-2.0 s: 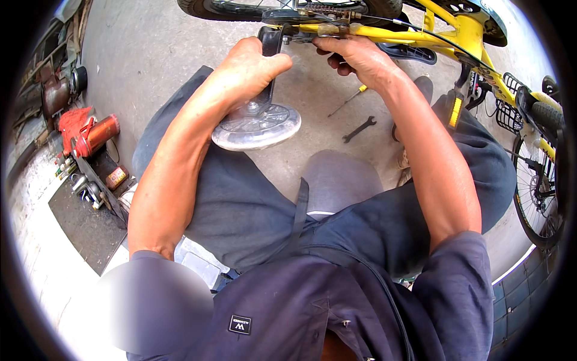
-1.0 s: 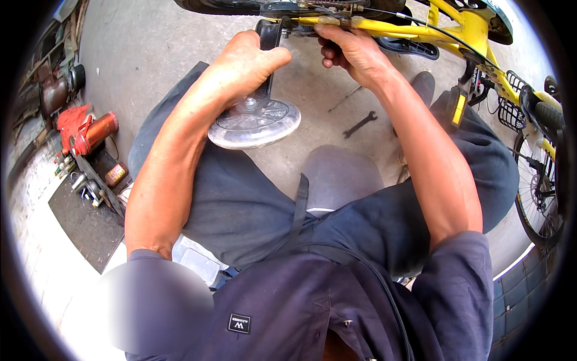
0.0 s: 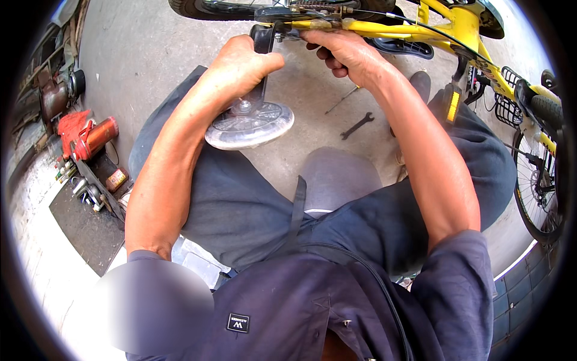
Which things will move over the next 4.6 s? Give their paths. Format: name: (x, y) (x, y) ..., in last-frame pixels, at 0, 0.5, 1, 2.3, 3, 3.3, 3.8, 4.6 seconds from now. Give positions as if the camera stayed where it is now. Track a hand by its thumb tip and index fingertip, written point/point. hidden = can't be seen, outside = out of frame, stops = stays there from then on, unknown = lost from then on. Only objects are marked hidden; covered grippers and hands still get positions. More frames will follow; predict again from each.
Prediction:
small dark wrench: (299, 38) (299, 38) hidden (294, 38) (314, 42) (314, 44) (309, 43) (307, 43)
right hand: (302, 36)/(311, 49) (304, 33)/(310, 47) (292, 31)/(306, 46) (301, 32)/(300, 40) (319, 36)/(311, 39) (317, 39)/(308, 43) (311, 35)/(303, 40) (310, 35)/(302, 40)

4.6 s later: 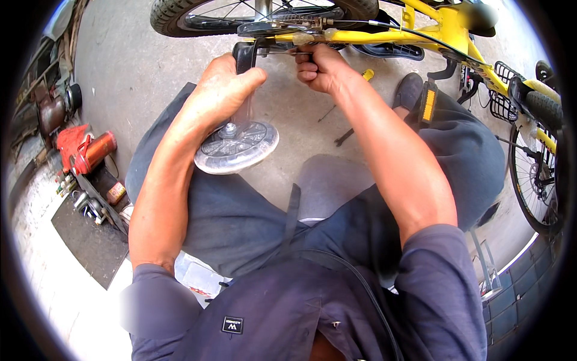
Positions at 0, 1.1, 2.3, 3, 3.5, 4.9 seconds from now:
small dark wrench: (296, 53) (290, 51) (281, 52) (285, 51) stops
left hand: (264, 72)/(253, 81) (243, 49)/(249, 52) stops
right hand: (298, 45)/(290, 51) (298, 42)/(293, 48) (268, 60)/(280, 52) (285, 56)/(301, 50) (291, 49)/(302, 42) (293, 41)/(303, 39)

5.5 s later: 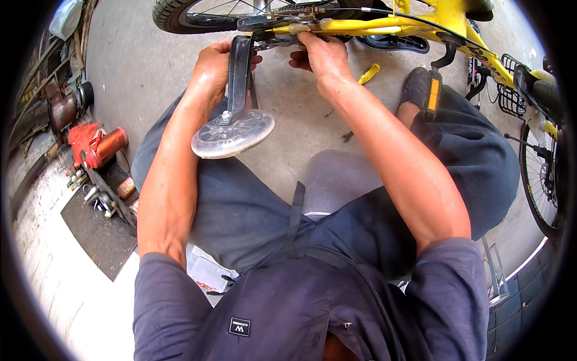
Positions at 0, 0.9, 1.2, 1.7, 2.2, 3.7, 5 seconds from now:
training wheel with black bracket: (234, 114) (232, 114) (232, 114) (237, 112) (235, 112) (239, 113) (251, 133)
small dark wrench: (288, 42) (288, 41) (288, 40) (292, 42) (296, 42) (297, 43) (299, 58)
left hand: (247, 47)/(250, 47) (247, 45)/(249, 45) (247, 45)/(250, 46) (232, 44)/(241, 55) (260, 53)/(256, 71) (258, 55)/(251, 73) (233, 59)/(242, 63)
right hand: (298, 30)/(299, 34) (297, 33)/(290, 38) (298, 32)/(292, 38) (303, 30)/(295, 35) (303, 34)/(296, 36) (305, 36)/(303, 38) (313, 46)/(306, 51)

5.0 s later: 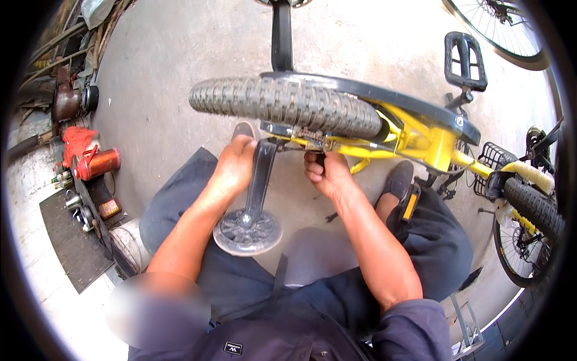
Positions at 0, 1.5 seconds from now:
left hand: (248, 141)/(253, 145) (268, 155)/(263, 148)

